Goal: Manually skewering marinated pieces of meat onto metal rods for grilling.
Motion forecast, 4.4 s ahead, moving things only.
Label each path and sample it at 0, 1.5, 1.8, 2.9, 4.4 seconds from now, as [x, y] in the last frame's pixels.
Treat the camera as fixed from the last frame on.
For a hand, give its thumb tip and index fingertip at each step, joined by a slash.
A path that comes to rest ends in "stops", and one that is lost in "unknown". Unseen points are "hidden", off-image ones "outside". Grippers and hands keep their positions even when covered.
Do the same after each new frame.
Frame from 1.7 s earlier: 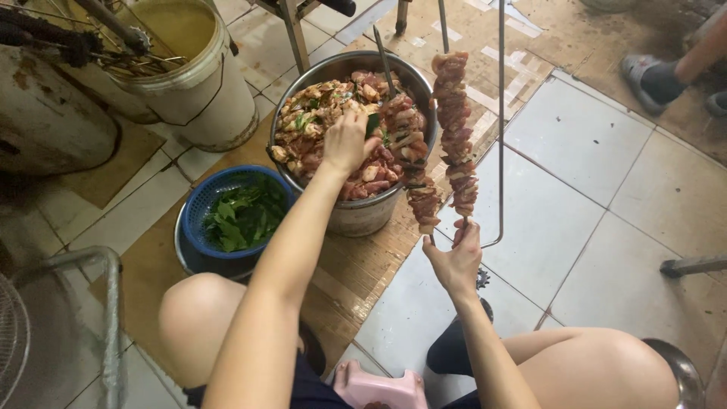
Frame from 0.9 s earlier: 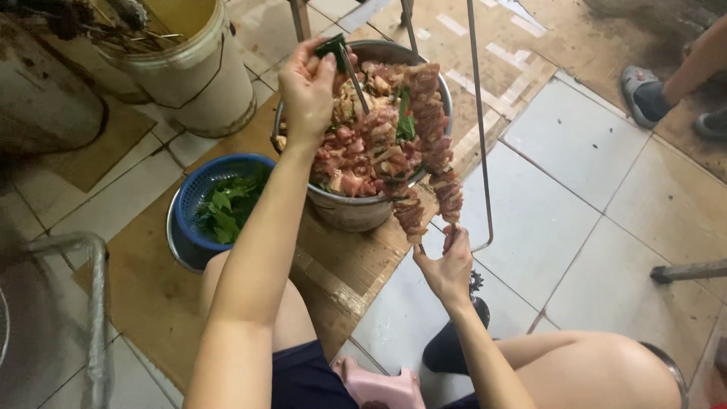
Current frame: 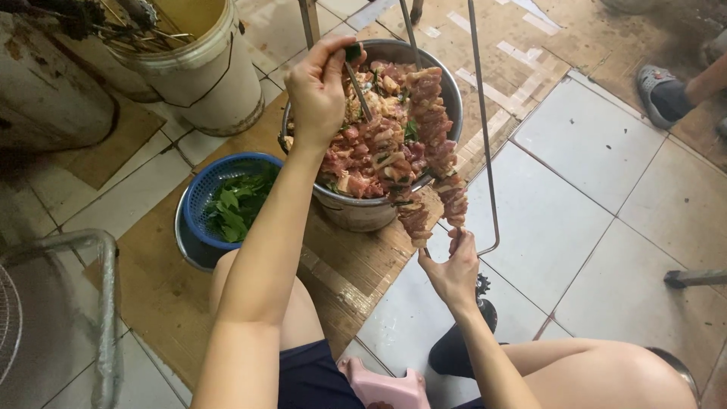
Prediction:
folded dark green leaf: [353, 52] [395, 119] stops
marinated meat piece: hidden [333, 79] [345, 51] [356, 47] [377, 81]
left hand: [346, 46]/[358, 35] [325, 74]/[332, 71] [343, 44]/[350, 39] [359, 52]/[364, 31] [379, 82]/[384, 77]

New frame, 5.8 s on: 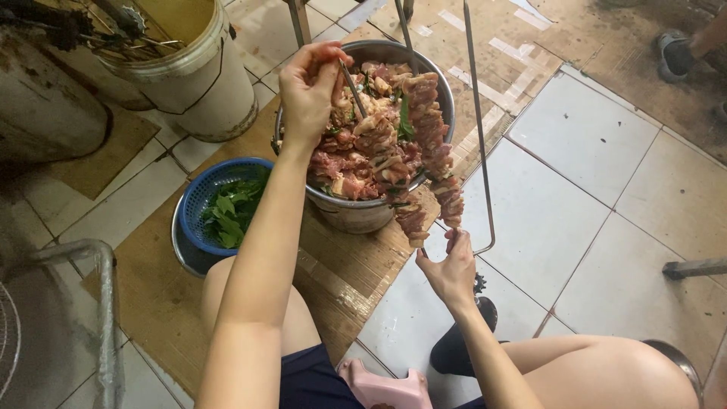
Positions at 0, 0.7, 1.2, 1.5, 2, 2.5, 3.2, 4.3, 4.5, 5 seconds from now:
three-pronged metal skewer loaded with meat: [437, 159] [438, 158] [442, 158] [438, 159] [436, 162] [452, 152] [456, 148] [467, 147] stops
marinated meat piece: [340, 61] [351, 60] [362, 101] [351, 99] [350, 68] [384, 99] [383, 84] [396, 80] [409, 74] [403, 82]
left hand: [335, 57]/[343, 52] [341, 59]/[354, 46] [361, 106]/[358, 93] [344, 85]/[354, 88] [335, 63]/[357, 49] [362, 95]/[369, 70] [413, 139]/[415, 135] outside/[381, 2] [403, 59]/[421, 48] [397, 115]/[411, 96]
right hand: [418, 250]/[449, 235] [417, 249]/[448, 236] [420, 247]/[450, 234] [418, 250]/[448, 235] [417, 250]/[448, 235] [422, 245]/[453, 236] [422, 241]/[458, 232] [431, 240]/[466, 231] [434, 244]/[468, 234] [433, 249]/[464, 237]

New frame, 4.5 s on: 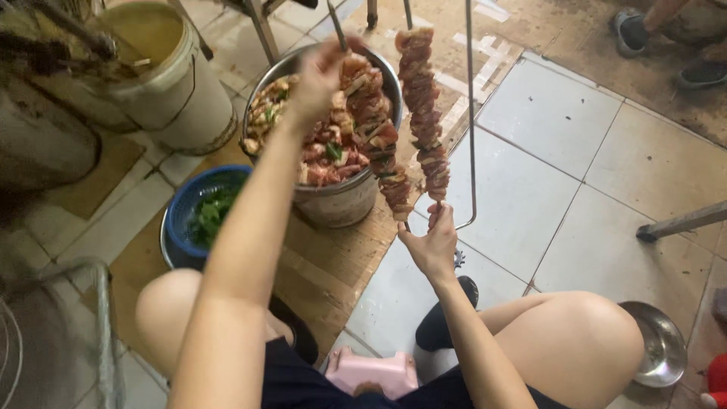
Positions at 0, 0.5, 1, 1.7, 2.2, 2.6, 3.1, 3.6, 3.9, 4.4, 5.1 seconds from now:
three-pronged metal skewer loaded with meat: [426, 125] [421, 126] [430, 128] [408, 134] [396, 138] [395, 139] [427, 130] [474, 122] [464, 123] [461, 128] [446, 129]
marinated meat piece: [354, 66] [350, 74] [358, 72] [331, 89] [314, 102] [312, 103] [348, 76] [412, 54] [399, 60] [397, 66] [376, 73]
green leaf: hidden hidden hidden hidden hidden hidden hidden [368, 92] [368, 92] [369, 99] [329, 65]
left hand: [341, 51]/[355, 39] [353, 107]/[366, 88] [326, 149]/[334, 150] unknown
right hand: [400, 223]/[431, 210] [400, 228]/[428, 213] [402, 224]/[434, 212] [397, 228]/[427, 213] [390, 234]/[419, 217] [390, 235]/[419, 216] [407, 227]/[434, 212] [429, 218]/[462, 211] [426, 221]/[457, 211] [423, 223]/[455, 213] [417, 227]/[448, 214]

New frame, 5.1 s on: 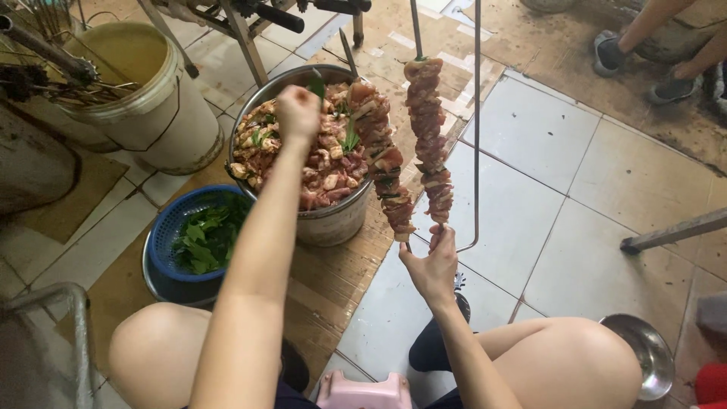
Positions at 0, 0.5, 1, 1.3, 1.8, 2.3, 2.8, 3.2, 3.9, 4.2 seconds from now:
three-pronged metal skewer loaded with meat: [431, 148] [389, 159] [382, 162] [391, 155] [388, 148] [365, 162] [373, 172] [369, 175] [375, 176] [377, 168]
marinated meat piece: [361, 93] [311, 120] [299, 126] hidden hidden hidden hidden hidden hidden hidden
green leaf: [316, 84] hidden hidden hidden [358, 60] [317, 62] [361, 96] [379, 134] [362, 128] [365, 130]
right hand: [403, 244]/[434, 230] [383, 254]/[411, 236] [380, 256]/[409, 236] [382, 251]/[412, 234] [378, 245]/[407, 226] [421, 267]/[398, 245] [414, 229]/[398, 227] [434, 230]/[432, 223] [350, 196]/[352, 203] [344, 187]/[350, 195]

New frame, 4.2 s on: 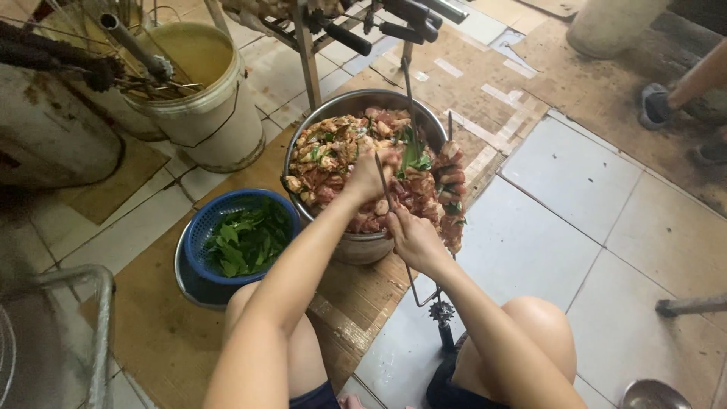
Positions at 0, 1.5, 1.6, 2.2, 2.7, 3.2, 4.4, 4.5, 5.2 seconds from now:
marinated meat piece: hidden hidden hidden [356, 151] [390, 150] [380, 166] [374, 153] [375, 154] [381, 173]
left hand: [391, 160]/[397, 163] [334, 194]/[339, 191] [333, 194]/[339, 189] [352, 139]/[351, 136] [379, 144]/[387, 137] [374, 167]/[374, 144] [364, 142]/[377, 138] [366, 142]/[380, 138] [374, 164]/[390, 151]

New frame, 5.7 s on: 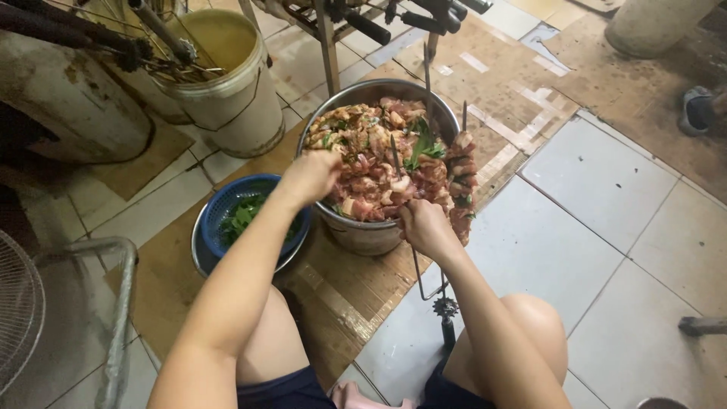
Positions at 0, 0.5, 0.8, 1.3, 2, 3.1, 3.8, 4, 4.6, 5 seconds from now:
marinated meat piece: hidden [350, 167] [369, 143] [385, 131] [392, 126] [395, 128] [399, 180] stops
narrow green leaf: hidden hidden hidden hidden hidden hidden hidden hidden [390, 132] [390, 149]
left hand: [336, 176]/[340, 171] [344, 168]/[350, 167] [360, 140]/[374, 126] [378, 124]/[387, 120] [388, 132]/[400, 119] [392, 137]/[402, 130] [381, 142]/[370, 136] [382, 134]/[371, 126] [383, 127]/[392, 120] [387, 138]/[400, 128]

